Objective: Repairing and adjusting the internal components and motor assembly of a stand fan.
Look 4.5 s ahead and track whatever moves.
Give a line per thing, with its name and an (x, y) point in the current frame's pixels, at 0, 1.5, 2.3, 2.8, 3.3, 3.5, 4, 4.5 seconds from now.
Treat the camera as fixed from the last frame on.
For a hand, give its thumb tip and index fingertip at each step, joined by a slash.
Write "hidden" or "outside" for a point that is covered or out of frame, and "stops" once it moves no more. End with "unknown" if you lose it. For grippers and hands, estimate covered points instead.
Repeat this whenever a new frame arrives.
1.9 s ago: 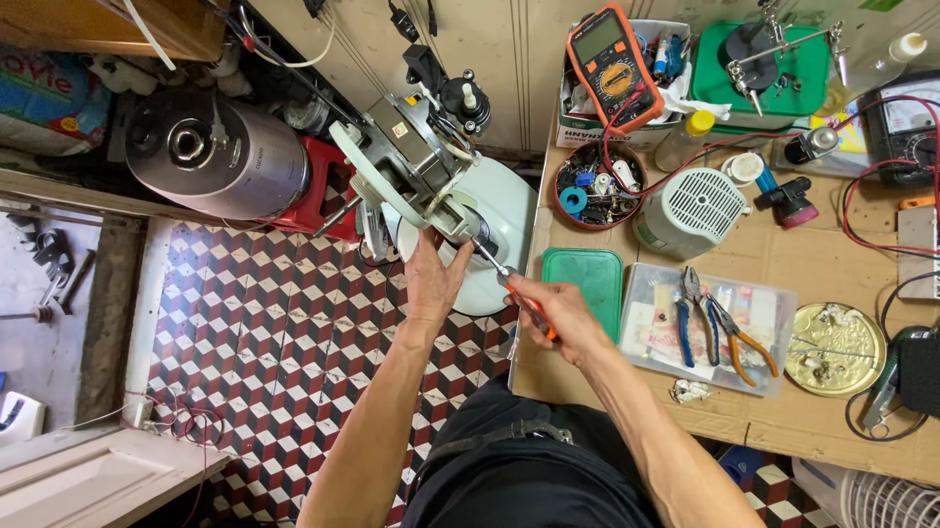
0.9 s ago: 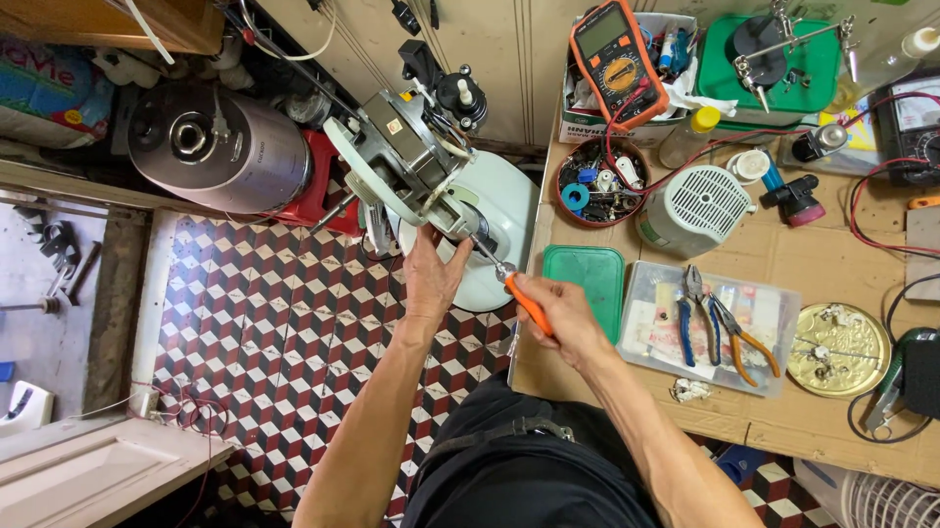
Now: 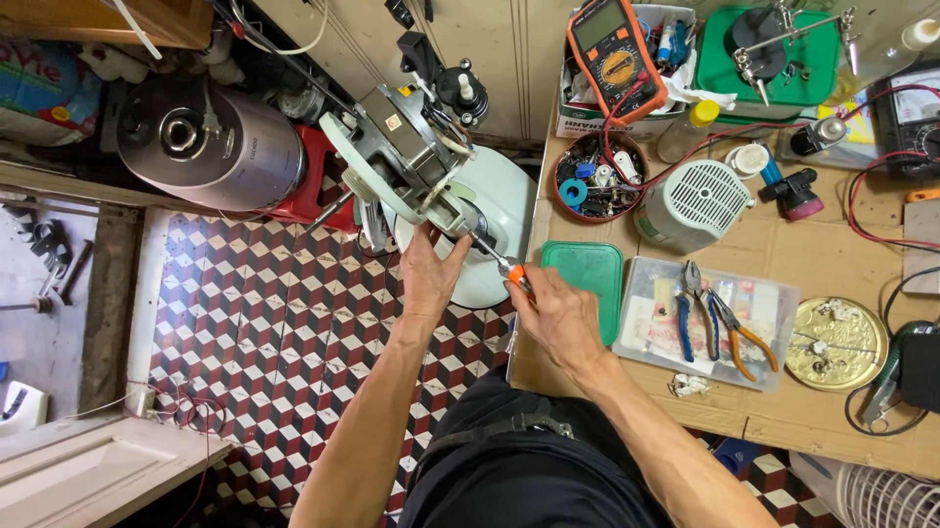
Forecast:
orange-handled screwdriver: (515, 276) (525, 292) (516, 280) (522, 291) (523, 296) (522, 288) stops
left hand: (468, 240)/(434, 215) (472, 243)/(439, 215) (508, 260)/(509, 259) (492, 258)/(509, 255) (488, 256)/(502, 253) (494, 254)/(504, 253) (493, 252)/(507, 251) (490, 253)/(508, 246)
right hand: (510, 286)/(524, 274) (524, 272)/(504, 298) (513, 288)/(519, 285) (526, 301)/(530, 301) (540, 299)/(532, 312) (525, 308)/(542, 295) (530, 303)/(542, 297) (536, 299)/(545, 295)

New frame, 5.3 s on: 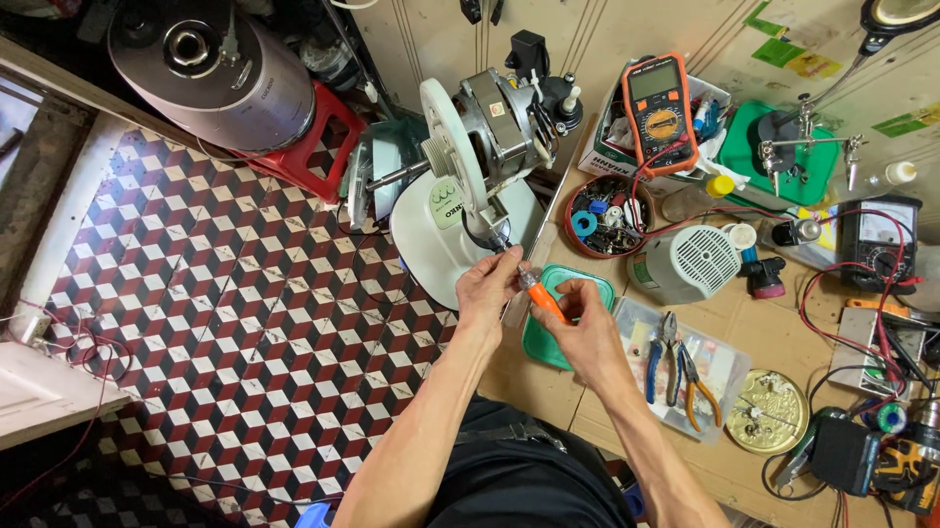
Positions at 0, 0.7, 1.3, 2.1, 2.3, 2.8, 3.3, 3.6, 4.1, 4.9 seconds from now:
orange-handled screwdriver: (538, 292) (533, 287) (561, 298) outside (785, 503) (693, 384) (657, 255) (626, 232) (642, 232) (652, 247)
round red tin of small parts: (608, 217) (608, 217) (608, 217) (608, 217) (608, 217) (608, 217) (615, 231) stops
small blue and black plastic part: (598, 207) (598, 207) hidden hidden hidden (622, 207) (600, 230) (600, 224) hidden hidden
left hand: (515, 251)/(517, 256) (509, 249)/(518, 251) (517, 242)/(514, 240) (805, 415)/(789, 397) (775, 382)/(764, 378) (630, 226)/(624, 200) (610, 241)/(598, 224) (603, 227)/(600, 208) (606, 224)/(605, 204) (601, 219)/(601, 204)
right hand: (539, 308)/(558, 297) (545, 293)/(535, 300) (565, 331)/(578, 295) outside (782, 518)/(783, 514) (696, 398)/(696, 386) (656, 260)/(659, 259) (630, 237)/(634, 237) (644, 235)/(646, 240) (650, 247)/(654, 256)

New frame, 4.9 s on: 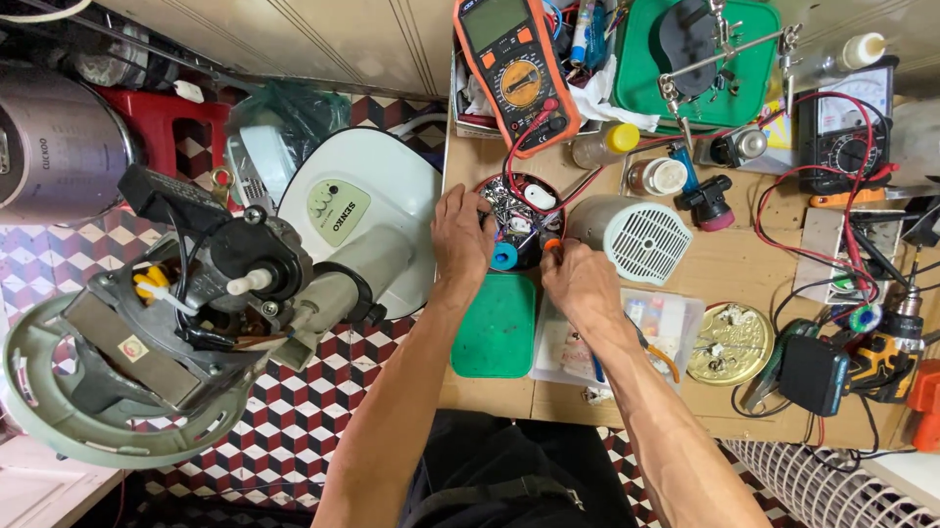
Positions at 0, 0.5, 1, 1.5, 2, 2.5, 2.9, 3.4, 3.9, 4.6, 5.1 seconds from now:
orange-handled screwdriver: (552, 246) (543, 248) (545, 253) (534, 257) (542, 262) (544, 265) (557, 278) (539, 264) (546, 250) stops
left hand: (490, 221)/(483, 206) (494, 225)/(488, 197) (495, 221)/(486, 211) (494, 224)/(489, 217) (492, 227)/(488, 208) (503, 231)/(489, 212) (503, 224)/(495, 219) (494, 234)/(487, 232) (488, 236)/(480, 225) (490, 236)/(470, 213) (501, 235)/(494, 210)
right hand: (548, 252)/(559, 254) (540, 259)/(552, 257) (541, 266)/(554, 267) (536, 270)/(544, 268) (543, 274)/(547, 267) (546, 277)/(548, 276) (560, 290)/(562, 284) (537, 273)/(544, 268) (544, 258)/(550, 254) stops

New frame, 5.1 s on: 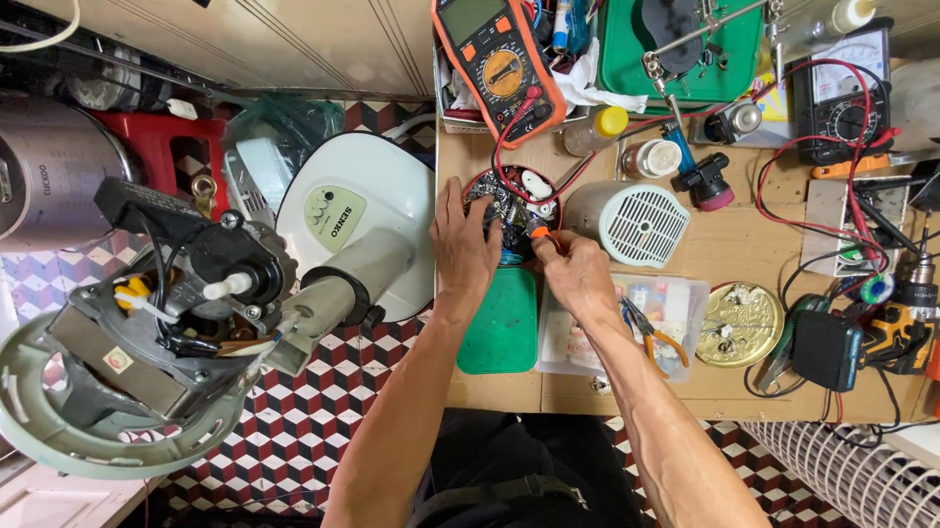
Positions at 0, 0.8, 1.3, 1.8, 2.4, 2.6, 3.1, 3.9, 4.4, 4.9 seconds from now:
orange-handled screwdriver: (539, 232) (532, 226) (513, 230) (492, 243) (552, 263) (551, 288) (554, 236) (542, 277) (551, 274) (546, 241)
left hand: (496, 223)/(487, 199) (488, 237)/(465, 213) (508, 246)/(489, 211) (448, 261)/(445, 240) (498, 256)/(476, 241) (498, 239)/(478, 226) (482, 222)/(475, 208) (502, 256)/(480, 215) (491, 216)/(478, 209) (490, 247)/(477, 216)
right hand: (540, 239)/(544, 244) (531, 234)/(537, 234) (516, 239)/(521, 229) (496, 253)/(507, 249) (551, 275)/(558, 264) (552, 296)/(559, 287) (550, 254)/(560, 247) (544, 290)/(550, 283) (549, 289)/(556, 283) (545, 252)/(555, 242)

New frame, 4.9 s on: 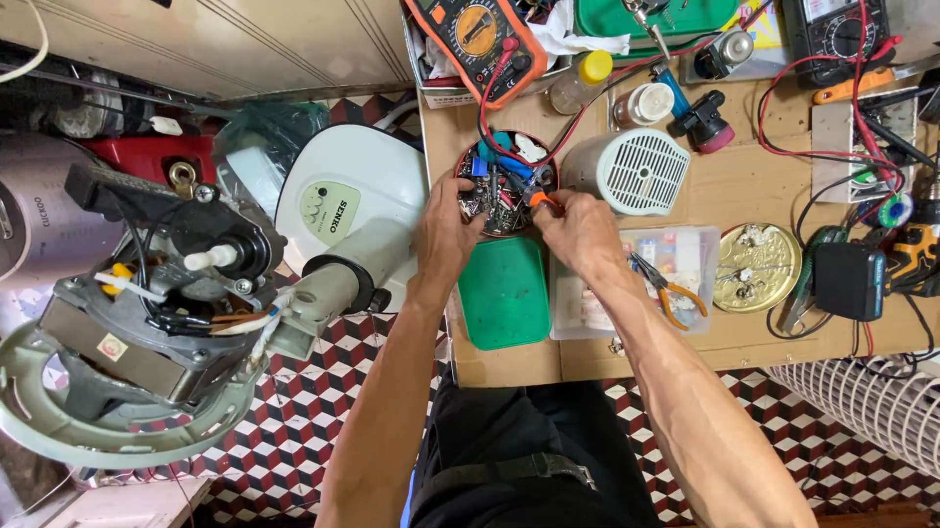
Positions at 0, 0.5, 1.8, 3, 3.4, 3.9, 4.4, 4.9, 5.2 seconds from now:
orange-handled screwdriver: (539, 199) (569, 225) (578, 225) (575, 214) (564, 212) stops
left hand: (484, 215)/(467, 184) (495, 203)/(470, 177) (504, 201)/(496, 186) (502, 219)/(500, 218) (500, 227)/(503, 194) (493, 221)/(496, 189) (483, 214)/(493, 198) (495, 219)/(503, 210) (497, 218)/(499, 212)
right hand: (539, 210)/(549, 200) (570, 237)/(575, 232) (578, 233)/(581, 231) (574, 221)/(578, 219) (562, 217)/(577, 223) (558, 219)/(571, 227) stops

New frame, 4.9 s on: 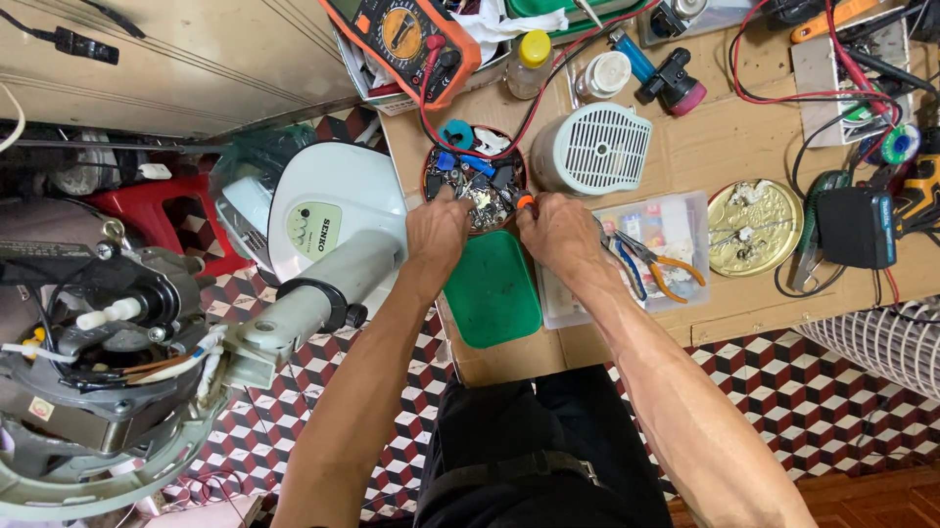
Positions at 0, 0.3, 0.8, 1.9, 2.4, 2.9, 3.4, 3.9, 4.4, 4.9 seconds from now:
orange-handled screwdriver: (524, 202) (525, 202) (520, 215) (537, 238) (535, 237) (528, 223) (533, 218) (524, 237) (534, 277) (543, 270)
round red tin of small parts: (474, 179) (474, 179) (474, 179) (474, 179) (474, 179) (474, 179) (474, 179) (474, 186) (483, 215) (474, 220)
green rectangular plastic lid: (492, 289) (492, 289) (492, 289) (492, 289) (492, 289) (492, 289) (492, 289) (492, 289) (494, 320) (486, 326)
small teal spool: (457, 135) (457, 135) (457, 135) (457, 135) (457, 135) (457, 135) (457, 135) (460, 145) (466, 179) (458, 186)
left hand: (464, 218)/(471, 208) (466, 217)/(468, 211) (461, 210)/(462, 209) (502, 205)/(505, 173) (467, 223)/(472, 210) (469, 188)/(484, 158) (485, 189)/(479, 158) (493, 215)/(504, 193) (505, 251)/(513, 232) (504, 218)/(492, 189)
right hand: (521, 210)/(536, 216) (521, 211)/(536, 218) (519, 222)/(529, 228) (539, 248)/(545, 247) (536, 245)/(544, 242) (526, 231)/(535, 226) (531, 231)/(540, 223) (521, 245)/(540, 258) (532, 290)/(545, 293) (541, 282)/(550, 279)

